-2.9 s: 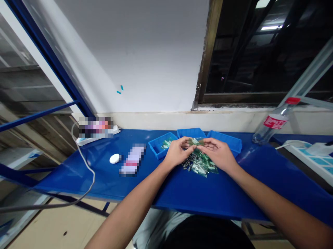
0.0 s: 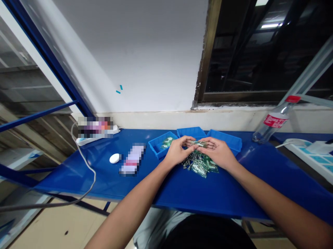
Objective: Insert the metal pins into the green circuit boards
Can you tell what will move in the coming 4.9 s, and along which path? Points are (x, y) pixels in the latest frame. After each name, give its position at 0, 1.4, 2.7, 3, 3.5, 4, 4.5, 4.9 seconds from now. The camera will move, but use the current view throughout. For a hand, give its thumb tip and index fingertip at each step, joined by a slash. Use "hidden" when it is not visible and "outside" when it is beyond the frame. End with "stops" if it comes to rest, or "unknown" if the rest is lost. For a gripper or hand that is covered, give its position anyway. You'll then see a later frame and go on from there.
small green circuit board: (197, 143) (196, 145) (196, 142) (195, 142) (171, 139) (169, 140) stops
left hand: (198, 147)/(196, 141) (198, 147)/(195, 146) (199, 150)/(193, 137) (197, 149)/(194, 139) (168, 139)/(172, 137) (177, 136)/(176, 137) (193, 147)/(193, 148) (193, 148)/(192, 148)
right hand: (197, 149)/(199, 143) (198, 151)/(200, 146) (200, 146)/(201, 140) (201, 146)/(202, 142) (200, 147)/(199, 145) (191, 163)/(190, 160) (189, 165)/(186, 164) (190, 165)/(187, 166)

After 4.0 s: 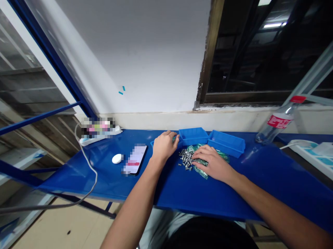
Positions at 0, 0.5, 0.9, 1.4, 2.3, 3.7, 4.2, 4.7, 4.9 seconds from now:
left hand: (180, 137)/(178, 137) (196, 147)/(196, 148) (196, 148)/(195, 149) (195, 148)/(195, 149) (200, 153)/(202, 149) (201, 151)/(200, 150) (198, 152)/(201, 150) (199, 151)/(200, 150) (202, 151)/(202, 152)
right hand: (194, 164)/(192, 161) (192, 166)/(189, 165) (193, 165)/(190, 167) (194, 166)/(190, 167) (204, 150)/(200, 149) (203, 152)/(200, 149) (202, 150)/(201, 148) (203, 152)/(200, 148) (204, 151)/(201, 148)

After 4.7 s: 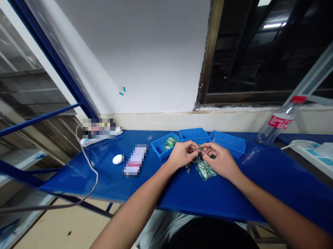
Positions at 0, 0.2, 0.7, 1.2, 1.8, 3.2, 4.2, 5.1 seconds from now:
small green circuit board: hidden hidden hidden hidden hidden hidden (211, 140) (201, 143)
small metal pin: (200, 148) (202, 148) (200, 148) (213, 138) hidden hidden hidden hidden
left hand: (200, 152)/(200, 151) (203, 151)/(202, 153) (198, 153)/(201, 148) (201, 156)/(203, 152) (198, 151)/(200, 151) (186, 143)/(189, 141) (188, 143)/(191, 138) (203, 146)/(198, 137)
right hand: (203, 153)/(201, 149) (205, 152)/(201, 149) (202, 152)/(202, 149) (216, 141)/(212, 139) (214, 144)/(213, 142) (218, 143)/(215, 141) (217, 138)/(218, 138) (204, 148)/(206, 142)

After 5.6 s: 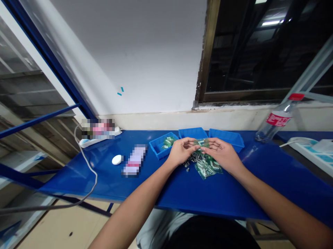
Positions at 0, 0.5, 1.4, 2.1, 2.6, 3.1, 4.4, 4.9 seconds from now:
small green circuit board: (201, 143) (203, 142) (196, 141) (203, 145) (196, 141) (172, 137) (170, 139) (170, 139)
left hand: (202, 148)/(198, 142) (202, 149)/(201, 136) (199, 143)/(200, 144) (208, 159)/(205, 142) (195, 145)/(196, 139) (172, 140)/(171, 140) (195, 145)/(197, 141) (194, 143)/(197, 141)
right hand: (203, 149)/(204, 143) (205, 144)/(207, 140) (205, 144)/(207, 135) (209, 141)/(210, 135) (208, 141)/(207, 139) (201, 150)/(200, 149) (193, 161)/(192, 162) (197, 155)/(196, 155)

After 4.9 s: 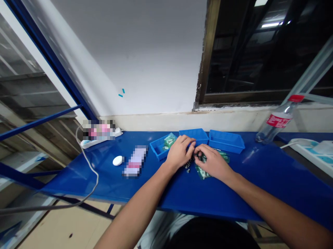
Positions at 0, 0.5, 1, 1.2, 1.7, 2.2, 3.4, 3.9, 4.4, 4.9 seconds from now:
small metal pin: (195, 154) (201, 149) (200, 147) (200, 147) (202, 148) (200, 148) (200, 148) (201, 149) (218, 140) hidden
left hand: (195, 145)/(197, 142) (200, 150)/(203, 151) (198, 149)/(202, 147) (199, 149)/(201, 147) (201, 150)/(201, 142) (200, 152)/(202, 148) (201, 152)/(201, 150) (199, 152)/(201, 144) (205, 162)/(205, 153) (201, 157)/(202, 151)
right hand: (198, 156)/(196, 156) (202, 153)/(202, 148) (202, 150)/(201, 146) (202, 150)/(202, 147) (204, 151)/(201, 148) (202, 150)/(200, 148) (204, 151)/(200, 150) (203, 152)/(201, 148) (220, 143)/(217, 140) (218, 141)/(216, 140)

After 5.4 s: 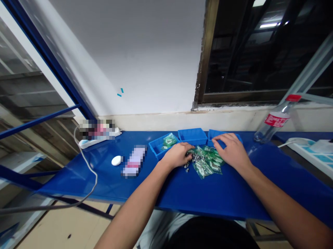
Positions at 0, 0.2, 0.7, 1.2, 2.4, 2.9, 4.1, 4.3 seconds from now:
small green circuit board: hidden hidden (198, 145) (198, 145) (199, 145) (197, 144) (171, 137) (171, 139)
left hand: (191, 155)/(196, 149) (191, 152)/(195, 148) (195, 146)/(199, 141) (198, 149)/(198, 143) (204, 153)/(203, 143) (199, 149)/(199, 142) (169, 138)/(169, 133) (164, 139)/(163, 141)
right hand: (215, 141)/(213, 141) (213, 142)/(211, 143) (201, 150)/(198, 142) (201, 148)/(201, 144) (201, 150)/(201, 144) (202, 147)/(201, 141) (203, 147)/(201, 147) (201, 150)/(200, 151)

